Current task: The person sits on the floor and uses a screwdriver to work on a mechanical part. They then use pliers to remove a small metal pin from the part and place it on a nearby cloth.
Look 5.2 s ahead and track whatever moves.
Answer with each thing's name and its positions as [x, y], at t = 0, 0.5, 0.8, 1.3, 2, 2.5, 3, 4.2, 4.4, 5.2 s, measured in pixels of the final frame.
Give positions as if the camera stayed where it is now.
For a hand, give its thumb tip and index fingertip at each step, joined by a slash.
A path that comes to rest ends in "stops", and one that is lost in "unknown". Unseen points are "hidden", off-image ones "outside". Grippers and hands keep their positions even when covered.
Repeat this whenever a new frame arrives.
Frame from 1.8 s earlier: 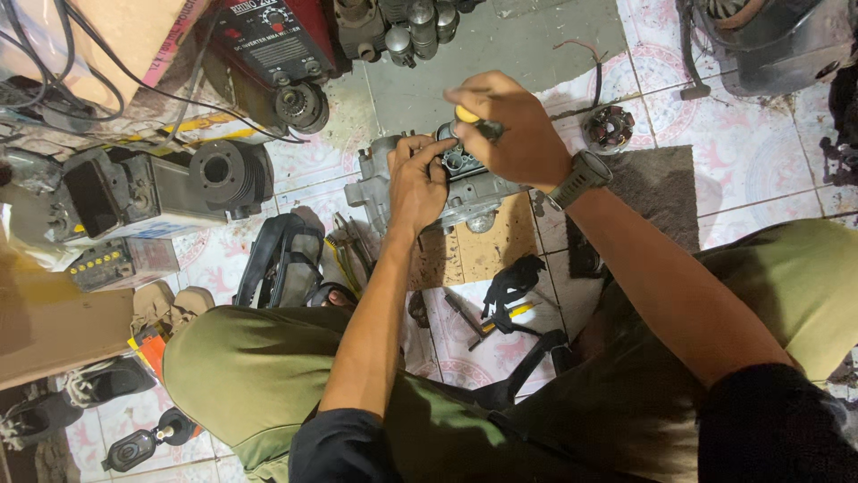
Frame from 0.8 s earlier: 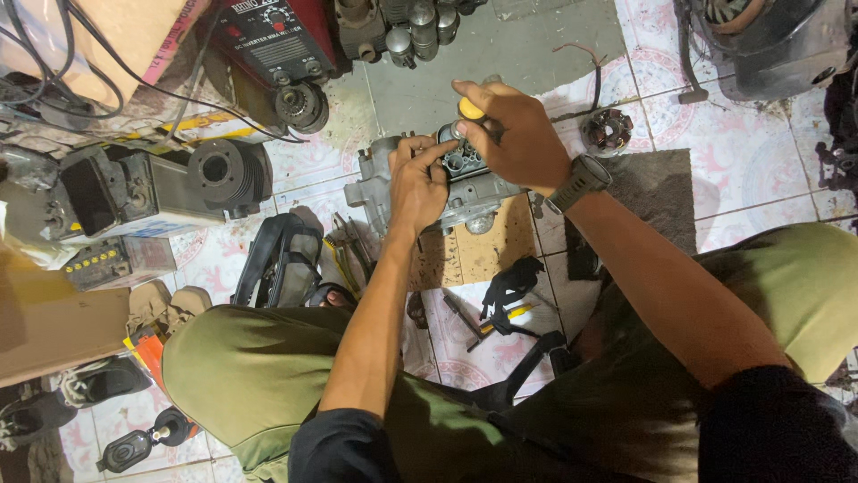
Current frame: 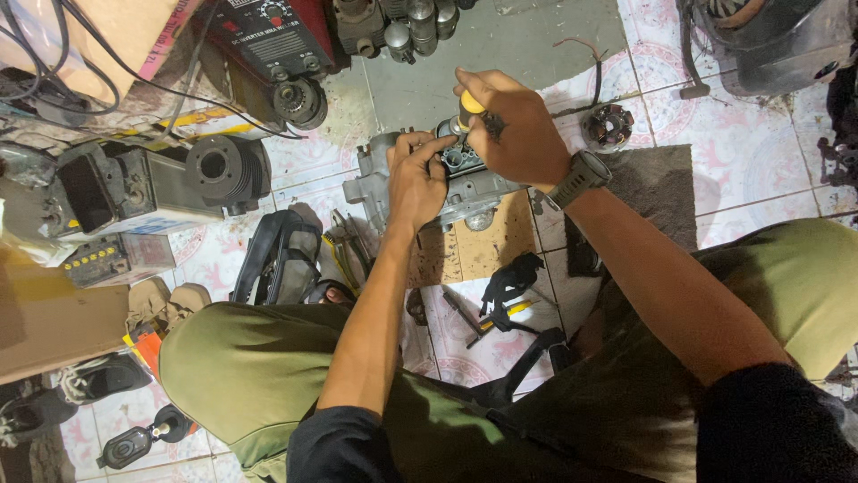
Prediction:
right hand: [477, 121]/[455, 74] [457, 121]/[450, 83] [459, 122]/[451, 85] [471, 119]/[456, 73] [461, 116]/[456, 68] stops

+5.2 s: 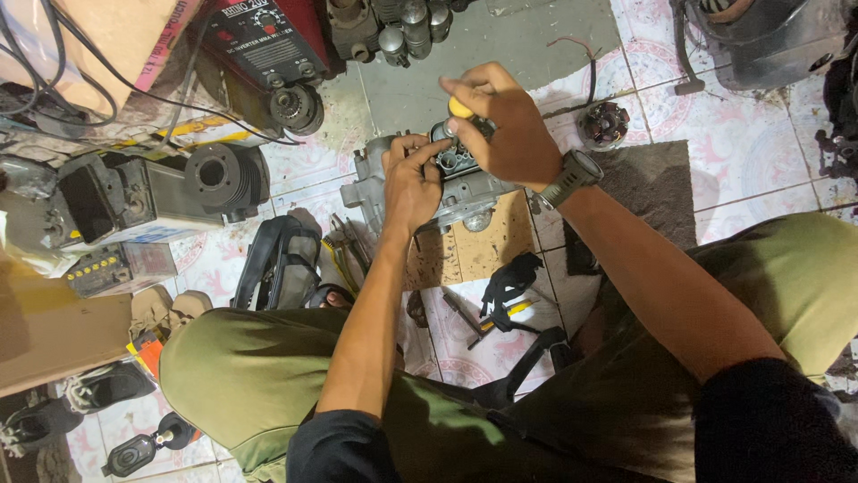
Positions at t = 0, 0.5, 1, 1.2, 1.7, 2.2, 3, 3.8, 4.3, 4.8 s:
yellow and black screwdriver: [461, 113] [461, 111] [465, 110] [468, 110] [465, 112] [463, 110] [474, 106] [522, 80] [519, 191] [476, 257]
small brass pin: hidden hidden hidden hidden hidden hidden hidden [464, 129] [452, 198] [411, 268]
left hand: [426, 167]/[450, 144] [426, 167]/[448, 143] [424, 168]/[450, 144] [424, 168]/[450, 144] [426, 168]/[449, 144] [425, 167]/[450, 144] [450, 151]/[448, 140] [451, 124]/[452, 116] [441, 185]/[452, 172] [399, 276]/[399, 264]
right hand: [450, 121]/[441, 81] [449, 125]/[440, 80] [448, 126]/[444, 82] [464, 123]/[449, 72] [447, 128]/[443, 84] [453, 125]/[444, 73] [474, 124]/[453, 75] [528, 72]/[525, 27] [508, 194]/[499, 161] [473, 274]/[470, 252]

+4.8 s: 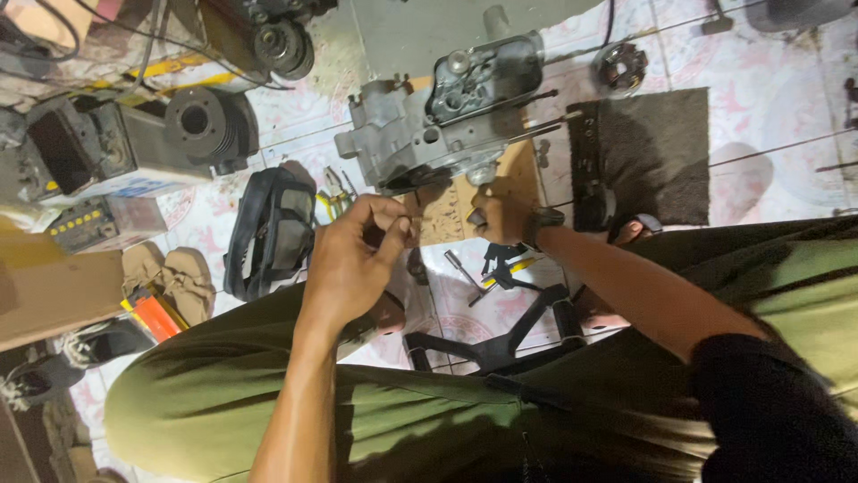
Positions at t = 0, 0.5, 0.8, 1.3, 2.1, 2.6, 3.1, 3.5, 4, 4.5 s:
yellow and black screwdriver: [479, 215] [475, 208] hidden hidden hidden hidden [500, 199] stops
small brass pin: [414, 219] [358, 195] [298, 201] [198, 234] [184, 235] [301, 221] [445, 191] [459, 192] [454, 196] [454, 199]
pliers with green and yellow handles: [339, 196] [339, 196] [339, 196] [339, 196] [327, 209] [446, 218] [550, 220] [545, 232] stops
left hand: [401, 227]/[401, 214] [336, 214]/[348, 193] [289, 207]/[295, 186] [200, 240]/[197, 228] [182, 245]/[184, 234] [300, 231]/[299, 218] [445, 197]/[453, 184] [455, 199]/[465, 187] [447, 202]/[460, 192] [448, 205]/[459, 191]
right hand: [475, 233]/[472, 209] [478, 219]/[473, 201] [414, 227]/[408, 217] [373, 228]/[376, 232] [332, 226]/[345, 207] [464, 253]/[446, 241] [560, 260]/[539, 203] [557, 264]/[539, 233] [564, 258]/[544, 226] [576, 255]/[559, 244]

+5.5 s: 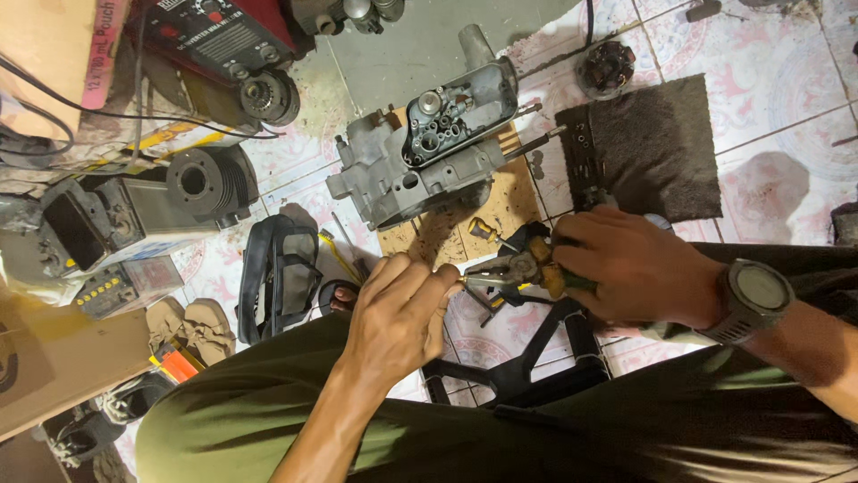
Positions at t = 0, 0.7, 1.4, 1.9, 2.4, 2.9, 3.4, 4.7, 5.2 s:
small brass pin: [460, 279] [464, 289] [457, 294] [460, 298] [457, 292] [461, 297] [446, 291] [438, 294] [445, 297]
left hand: [446, 280]/[451, 277] [455, 303]/[458, 288] [453, 293]/[454, 290] [442, 299]/[425, 324] [436, 299]/[439, 300] [455, 307]/[450, 308] [447, 299]/[451, 286] [445, 296]/[446, 285] [456, 306]/[453, 286]
right hand: [565, 281]/[563, 262] [568, 260]/[566, 249] [560, 291]/[553, 270] [566, 281]/[558, 258] [563, 279]/[558, 252] [562, 293]/[561, 266] [550, 297]/[545, 291] [560, 286]/[547, 259] [556, 284]/[565, 263]

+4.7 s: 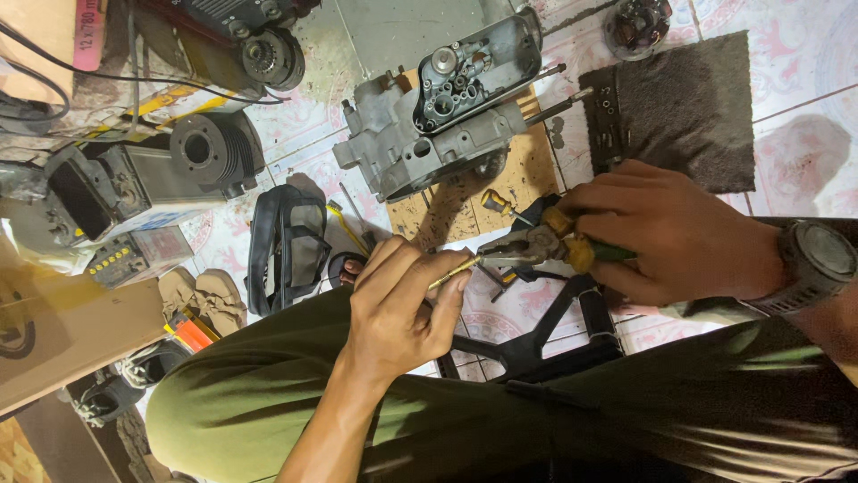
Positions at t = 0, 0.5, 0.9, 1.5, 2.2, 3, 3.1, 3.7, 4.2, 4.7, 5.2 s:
small brass pin: [454, 271] [461, 274] [477, 279] [478, 276] [469, 268] [475, 267] [475, 269] [457, 260] [440, 252] [477, 231] [497, 234]
pliers with green and yellow handles: [564, 243] [569, 245] [565, 254] [566, 243] [567, 237] [562, 260] [562, 262] [563, 224] [603, 193] [624, 213] [619, 211]
left hand: [462, 274]/[464, 261] [474, 285]/[471, 262] [468, 287]/[468, 295] [466, 266]/[460, 306] [457, 264]/[462, 286] [463, 268]/[466, 279] [464, 269]/[462, 288] [448, 273]/[460, 285] [465, 241]/[478, 248] [515, 234]/[519, 234] [540, 239]/[548, 233]
right hand: [585, 264]/[572, 234] [580, 262]/[591, 239] [591, 271]/[587, 247] [590, 235]/[579, 224] [585, 252]/[590, 229] [578, 276]/[566, 255] [575, 278]/[568, 257] [583, 205]/[593, 226] [630, 189]/[645, 185] [648, 203]/[669, 211] [594, 254]/[585, 226]

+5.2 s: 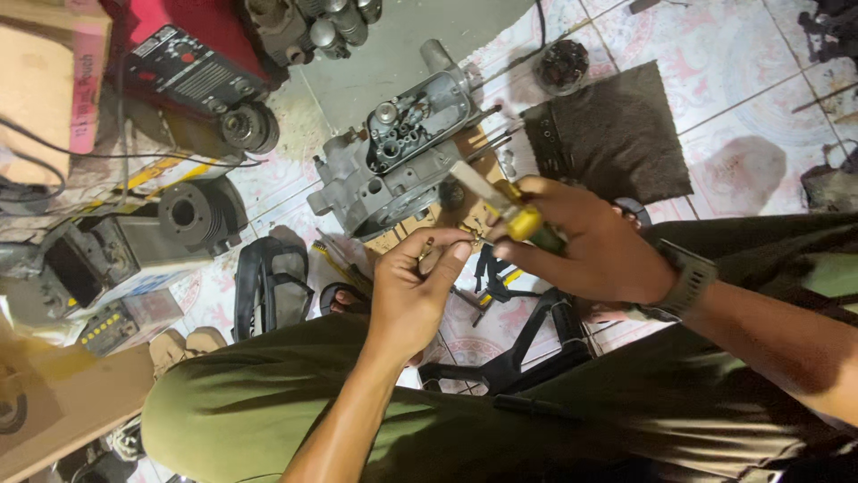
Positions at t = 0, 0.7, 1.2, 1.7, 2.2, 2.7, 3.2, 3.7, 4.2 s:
small brass pin: [428, 247] [517, 189] [553, 166] [552, 163] [521, 176] [505, 220] [507, 219] [507, 220] [513, 234]
pliers with green and yellow handles: [515, 215] [627, 96] [588, 145] [603, 127] [647, 141] [603, 237] [600, 240] [597, 243] [600, 257]
left hand: [464, 247]/[470, 241] [538, 129]/[558, 111] [552, 169]/[557, 167] [553, 169]/[552, 163] [527, 189]/[534, 167] [498, 225]/[503, 210] [495, 211]/[506, 211] [484, 209]/[507, 209] [472, 215]/[510, 216]
right hand: [501, 252]/[493, 230] [610, 107]/[628, 125] [583, 157]/[591, 151] [602, 134]/[604, 147] [677, 189]/[653, 167] [628, 262]/[628, 267] [626, 263]/[616, 272] [625, 264]/[613, 270] [635, 283]/[635, 297]

